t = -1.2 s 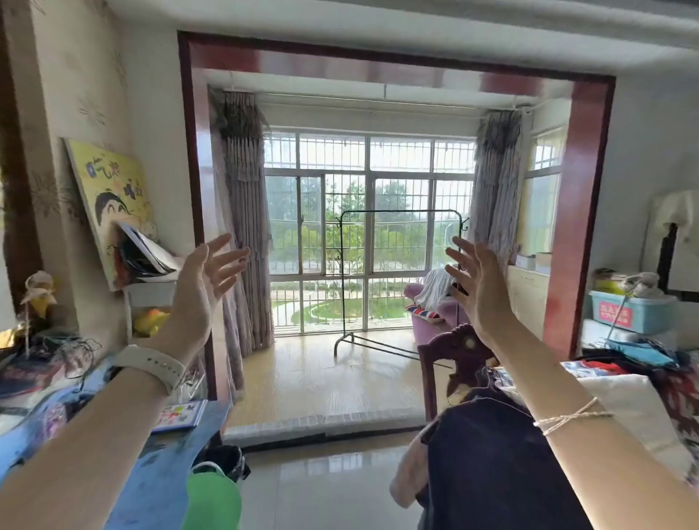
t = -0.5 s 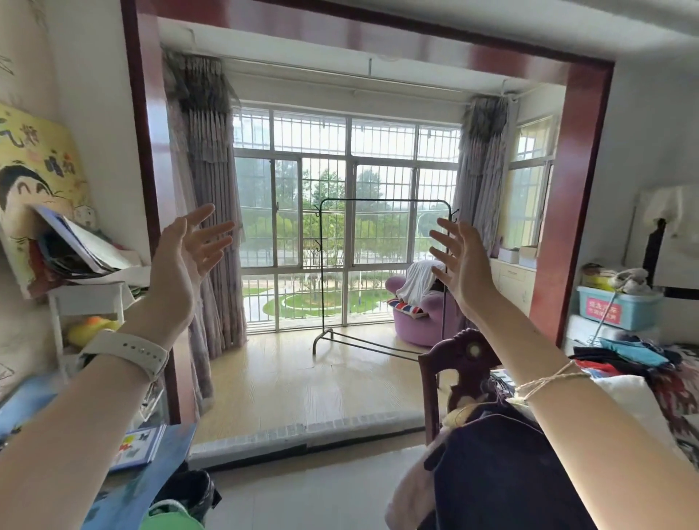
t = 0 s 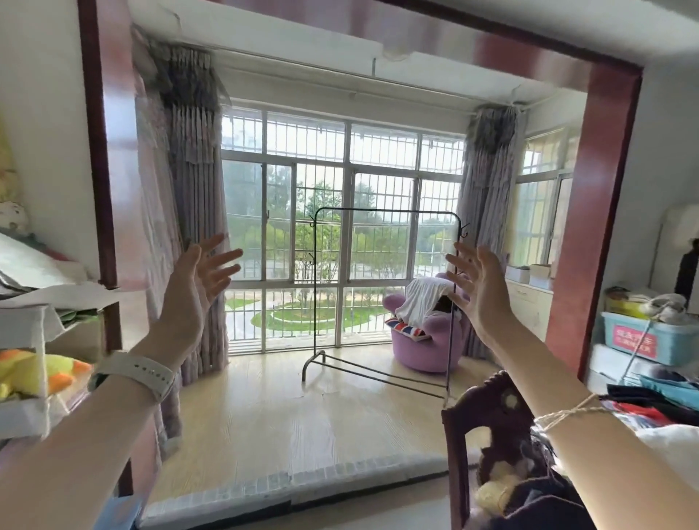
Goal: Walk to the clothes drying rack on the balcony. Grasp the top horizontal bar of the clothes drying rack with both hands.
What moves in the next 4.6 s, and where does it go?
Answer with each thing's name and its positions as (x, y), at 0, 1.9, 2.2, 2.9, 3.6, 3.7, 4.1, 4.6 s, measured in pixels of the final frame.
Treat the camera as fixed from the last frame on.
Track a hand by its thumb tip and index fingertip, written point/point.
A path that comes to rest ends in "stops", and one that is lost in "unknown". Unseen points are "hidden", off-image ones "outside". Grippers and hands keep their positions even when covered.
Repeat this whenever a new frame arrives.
black metal clothes drying rack: (387, 210) (387, 210) (387, 210) (387, 210) (367, 210) stops
right hand: (478, 248)/(452, 245) (433, 233)/(431, 232) (425, 216)/(424, 215) (362, 204)/(362, 202) (347, 210)/(352, 212) (348, 210)/(354, 212) (351, 210)/(358, 213) (346, 209)/(352, 212)

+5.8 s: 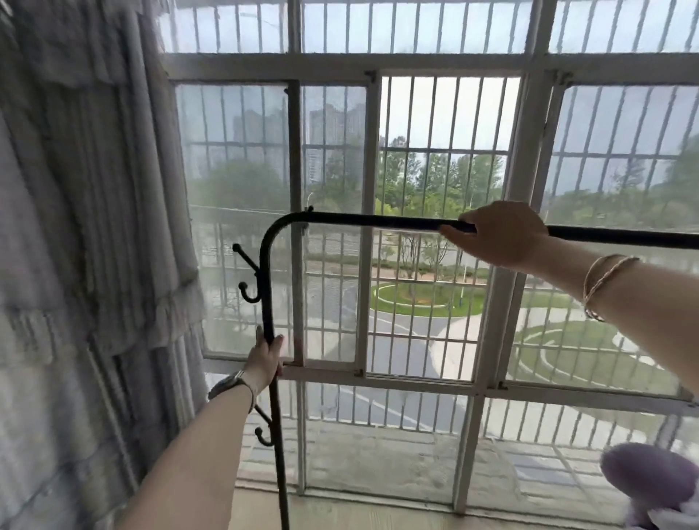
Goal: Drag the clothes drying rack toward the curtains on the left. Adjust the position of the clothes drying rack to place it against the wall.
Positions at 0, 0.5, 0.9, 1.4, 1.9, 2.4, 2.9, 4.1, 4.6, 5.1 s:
black metal clothes drying rack: (579, 234) (426, 231) (341, 239) (273, 240) (118, 247) outside outside outside outside outside
left hand: (279, 335)/(267, 333) (146, 362)/(147, 376) (72, 376)/(49, 375) outside outside outside unknown
right hand: (441, 226)/(473, 239) (309, 226)/(345, 238) (241, 226)/(295, 239) (146, 223)/(201, 240) (23, 223)/(98, 242) outside outside outside outside outside

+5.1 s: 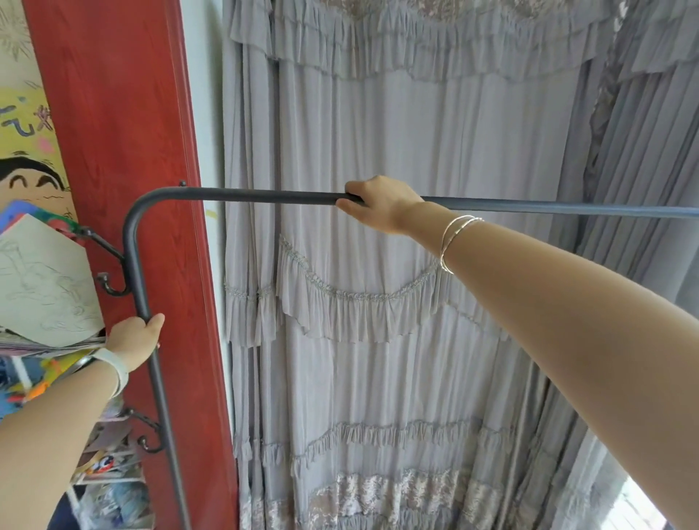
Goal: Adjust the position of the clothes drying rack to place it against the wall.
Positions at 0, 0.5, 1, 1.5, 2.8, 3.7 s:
black metal clothes drying rack: (453, 203) (488, 204) (463, 205) (498, 205) (488, 205) (498, 208)
left hand: (156, 314)/(157, 347) (139, 236)/(123, 233) (321, 199)/(326, 187) (356, 199)/(344, 203) (344, 203)/(332, 197) (341, 219)/(331, 186)
right hand: (343, 197)/(364, 207) (404, 199)/(419, 210) (528, 201)/(521, 208) (582, 205)/(571, 211) (569, 206)/(564, 214) (585, 208)/(572, 209)

